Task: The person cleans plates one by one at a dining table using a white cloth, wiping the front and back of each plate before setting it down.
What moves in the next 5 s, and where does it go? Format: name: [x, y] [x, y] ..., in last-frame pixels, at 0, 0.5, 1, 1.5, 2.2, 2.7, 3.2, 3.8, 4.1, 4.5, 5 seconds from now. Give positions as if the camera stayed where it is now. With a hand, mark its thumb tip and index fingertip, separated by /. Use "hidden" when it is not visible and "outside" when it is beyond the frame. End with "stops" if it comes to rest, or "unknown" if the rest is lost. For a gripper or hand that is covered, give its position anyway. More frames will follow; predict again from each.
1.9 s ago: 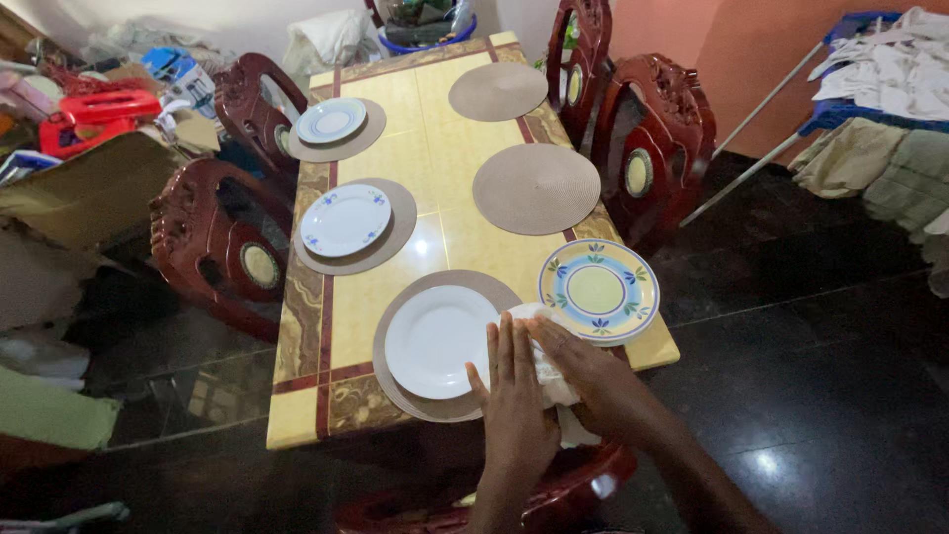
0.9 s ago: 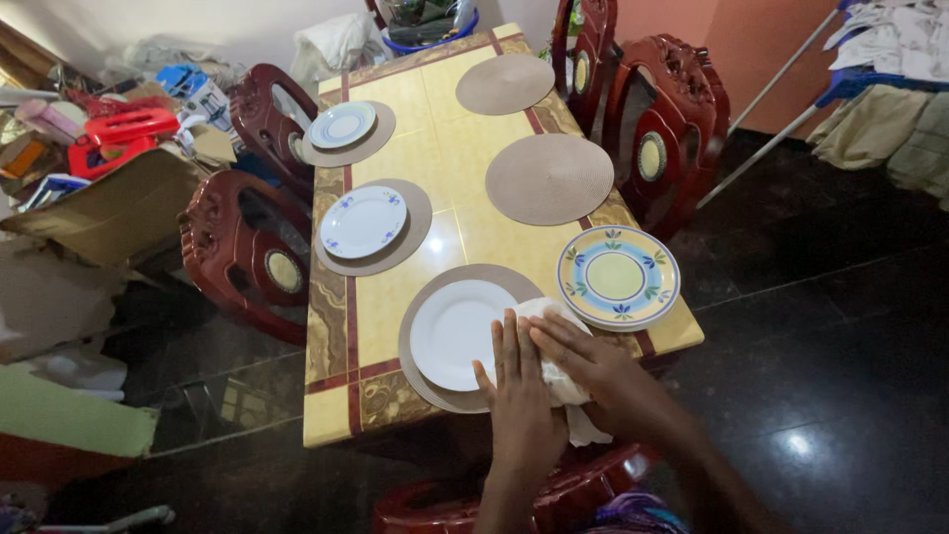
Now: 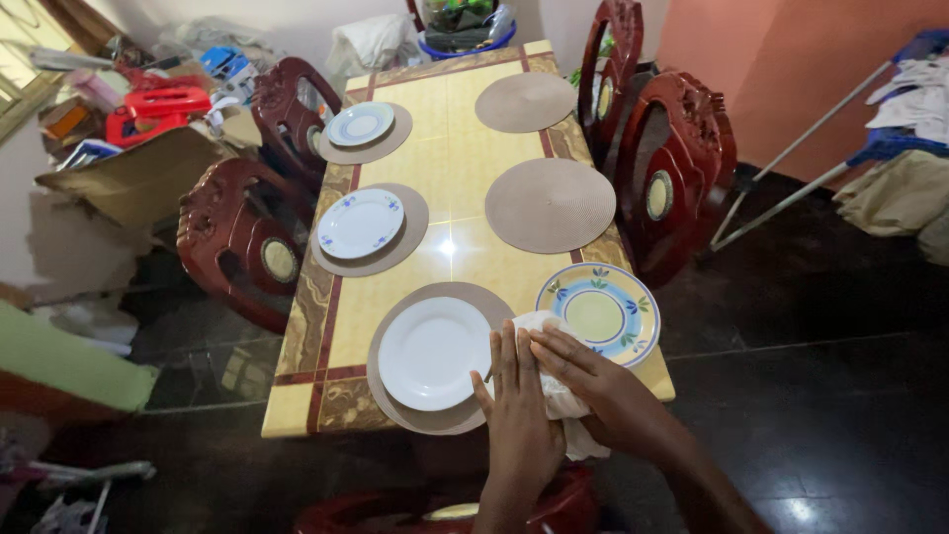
white cloth: [558, 383] [579, 369] [571, 368] [567, 373] [644, 310] [650, 313] [632, 330] [633, 282] [654, 258] [665, 253] [652, 253]
left hand: [544, 407]/[519, 335] [574, 404]/[535, 328] [555, 395]/[531, 316] [557, 403]/[528, 326] [630, 341]/[598, 271] [638, 345]/[603, 277] [623, 360]/[585, 296] [627, 313]/[585, 254] [646, 290]/[603, 236] [661, 278]/[610, 232] [643, 281]/[601, 233]
right hand: [562, 408]/[529, 342] [586, 398]/[550, 335] [573, 391]/[544, 327] [561, 400]/[545, 334] [649, 334]/[619, 273] [653, 342]/[624, 278] [636, 360]/[604, 298] [635, 304]/[606, 251] [663, 286]/[625, 231] [675, 280]/[634, 225] [662, 282]/[626, 224]

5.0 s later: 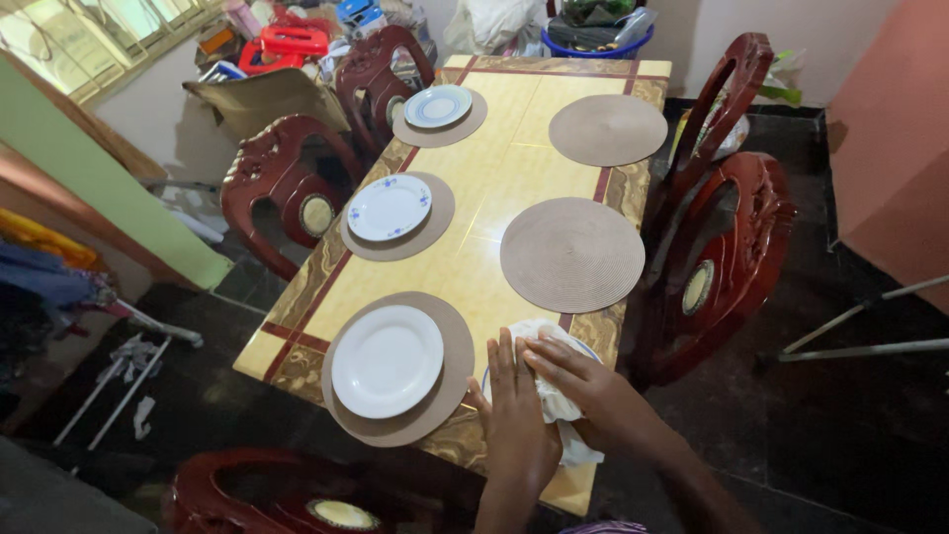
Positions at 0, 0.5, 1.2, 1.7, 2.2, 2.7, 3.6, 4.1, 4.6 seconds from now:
white cloth: [553, 392] [553, 381] [617, 313] [586, 340] [543, 366] [550, 350] [543, 366] [503, 372] [552, 342]
left hand: [539, 414]/[516, 343] [540, 407]/[514, 335] [612, 337]/[571, 288] [578, 362]/[535, 313] [537, 379]/[494, 327] [546, 364]/[515, 335] [559, 419]/[519, 395] [573, 415]/[519, 398] [571, 405]/[516, 393]
right hand: [546, 429]/[527, 353] [566, 403]/[524, 341] [634, 332]/[587, 284] [614, 350]/[553, 314] [553, 377]/[511, 342] [558, 363]/[527, 340] [542, 399]/[517, 376] [508, 396]/[477, 378] [548, 363]/[529, 337]

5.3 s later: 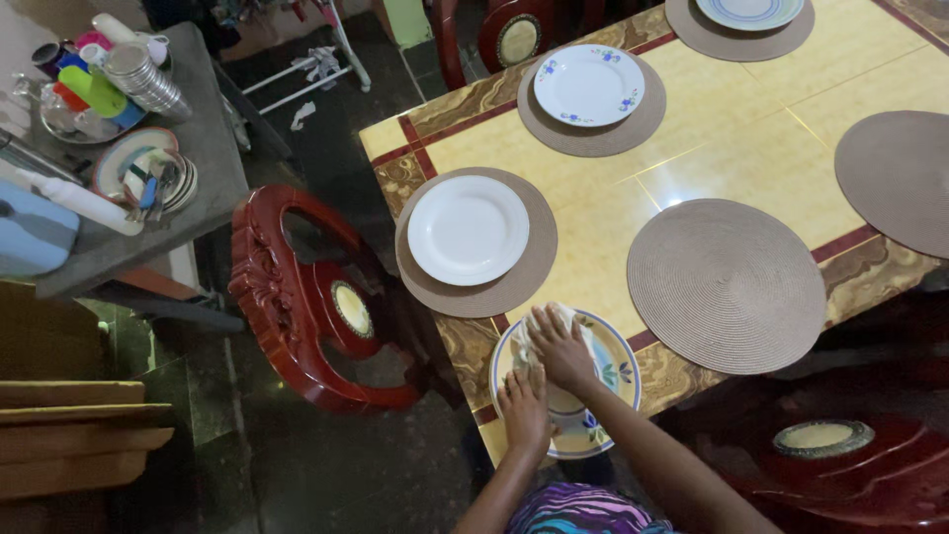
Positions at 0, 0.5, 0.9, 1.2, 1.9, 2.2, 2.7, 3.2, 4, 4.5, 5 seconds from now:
white cloth: [550, 337] [596, 392] [537, 363] [579, 356] [540, 361] [590, 365] [566, 390] [583, 356] [560, 346] [601, 389] [619, 401]
left hand: [559, 430]/[535, 362] [559, 428]/[541, 362] [542, 411]/[548, 354] [556, 436]/[548, 363] [531, 405]/[548, 356] [531, 405]/[543, 358] [530, 412]/[538, 354] [530, 410]/[532, 355] [534, 407]/[530, 362] [536, 394]/[529, 369] [542, 412]/[529, 372]
right hand: [533, 353]/[526, 320] [574, 409]/[578, 373] [526, 383]/[518, 344] [558, 363]/[564, 324] [529, 381]/[525, 343] [566, 365]/[575, 326] [541, 408]/[544, 367] [556, 363]/[568, 323] [539, 356]/[542, 317] [583, 391]/[604, 348] [613, 389]/[638, 354]

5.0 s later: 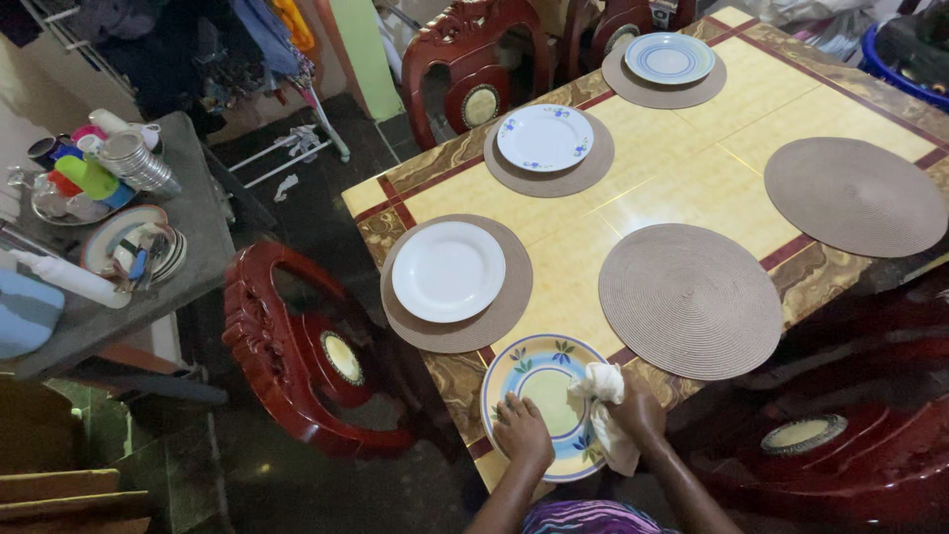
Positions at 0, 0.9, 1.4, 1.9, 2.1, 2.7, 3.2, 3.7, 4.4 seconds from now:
white cloth: [607, 409] [639, 402] [573, 379] [545, 357] [544, 360] [551, 359] [548, 363] [541, 388] [565, 385]
yellow and blue leaf-patterned plate: [552, 406] [576, 408] [540, 396] [518, 394] [513, 394] [538, 374] stops
left hand: [536, 432]/[519, 394] [601, 442]/[555, 392] [598, 428]/[588, 377] [536, 383]/[534, 355] [520, 379]/[523, 354] [552, 385]/[538, 358] [540, 368]/[536, 368] [537, 378]/[541, 362] [535, 397]/[534, 374]
right hand: [599, 399]/[617, 363] [639, 395]/[647, 364] [572, 376]/[577, 339] [553, 344]/[550, 312] [549, 359]/[560, 314] [553, 340]/[555, 310] [548, 349]/[546, 322] [543, 350]/[543, 342] [557, 332]/[560, 333]

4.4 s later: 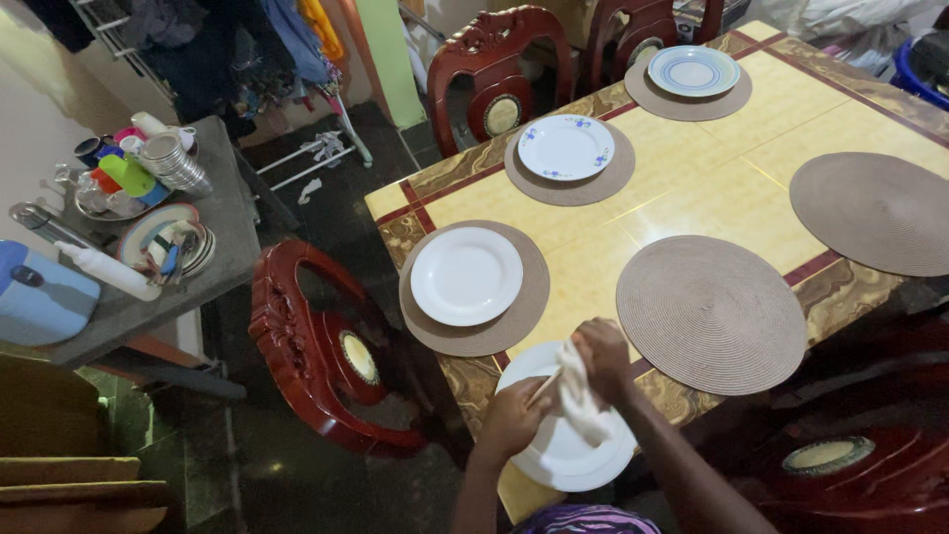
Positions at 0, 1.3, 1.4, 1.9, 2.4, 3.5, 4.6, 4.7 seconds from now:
white cloth: [580, 393] [615, 386] [622, 379] [569, 408] [592, 384] [569, 412] [597, 379] [611, 378]
yellow and blue leaf-patterned plate: [552, 386] [575, 383] [577, 385] [549, 392] [563, 381] [548, 395] [571, 378] [576, 379]
left hand: [549, 403]/[549, 380] [571, 408]/[569, 390] [562, 410]/[565, 393] [553, 410]/[563, 385] [564, 397]/[567, 384] [558, 408]/[559, 390] [574, 403]/[574, 378] [570, 412]/[569, 383]
right hand: [573, 339]/[576, 340] [605, 324]/[605, 339] [613, 319]/[611, 338] [551, 352]/[560, 353] [587, 323]/[593, 332] [545, 359]/[555, 358] [585, 327]/[583, 328] [594, 338]/[591, 338]

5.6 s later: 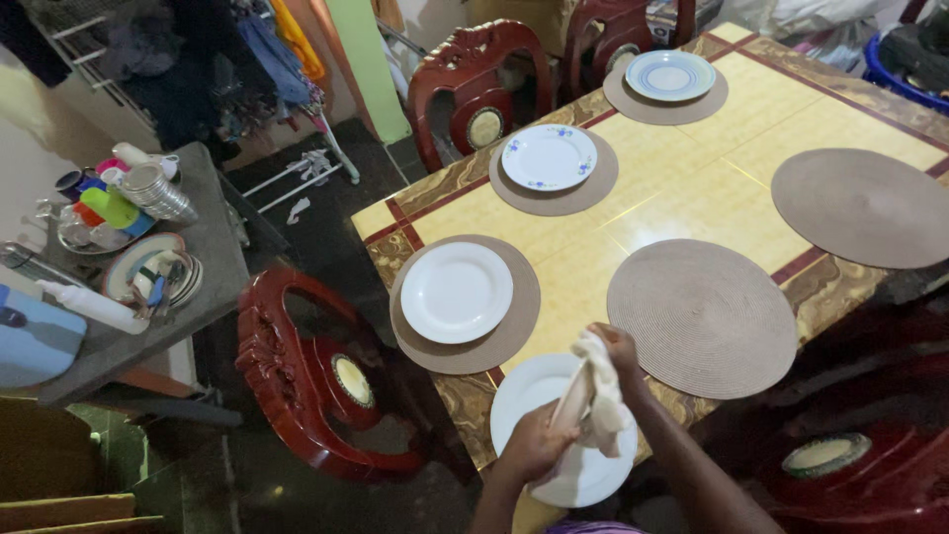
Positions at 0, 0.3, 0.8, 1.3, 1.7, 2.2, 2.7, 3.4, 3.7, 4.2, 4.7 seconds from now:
white cloth: [602, 390] [611, 393] [599, 387] [587, 406] [583, 438] [597, 405] [589, 445] [588, 440] [606, 412] [586, 444] [581, 378]
yellow and blue leaf-patterned plate: [572, 398] [577, 398] [569, 393] [560, 402] [541, 393] [548, 384] [535, 389] [537, 401] [554, 407] [534, 398] [565, 413]
left hand: [578, 434]/[570, 403] [579, 433]/[578, 406] [574, 425]/[569, 401] [578, 433]/[577, 410] [564, 429]/[572, 418] [534, 407]/[536, 385] [534, 416]/[540, 393] [542, 429]/[541, 404] [556, 436]/[554, 410] [551, 436]/[543, 403] [582, 454]/[581, 426]
right hand: [587, 338]/[586, 342] [594, 329]/[591, 340] [587, 326]/[583, 339] [574, 360]/[567, 348] [553, 380]/[552, 344] [577, 361]/[577, 323] [560, 410]/[548, 366] [559, 415]/[546, 372] [572, 361]/[576, 323] [565, 413]/[564, 363] [557, 337]/[552, 306]

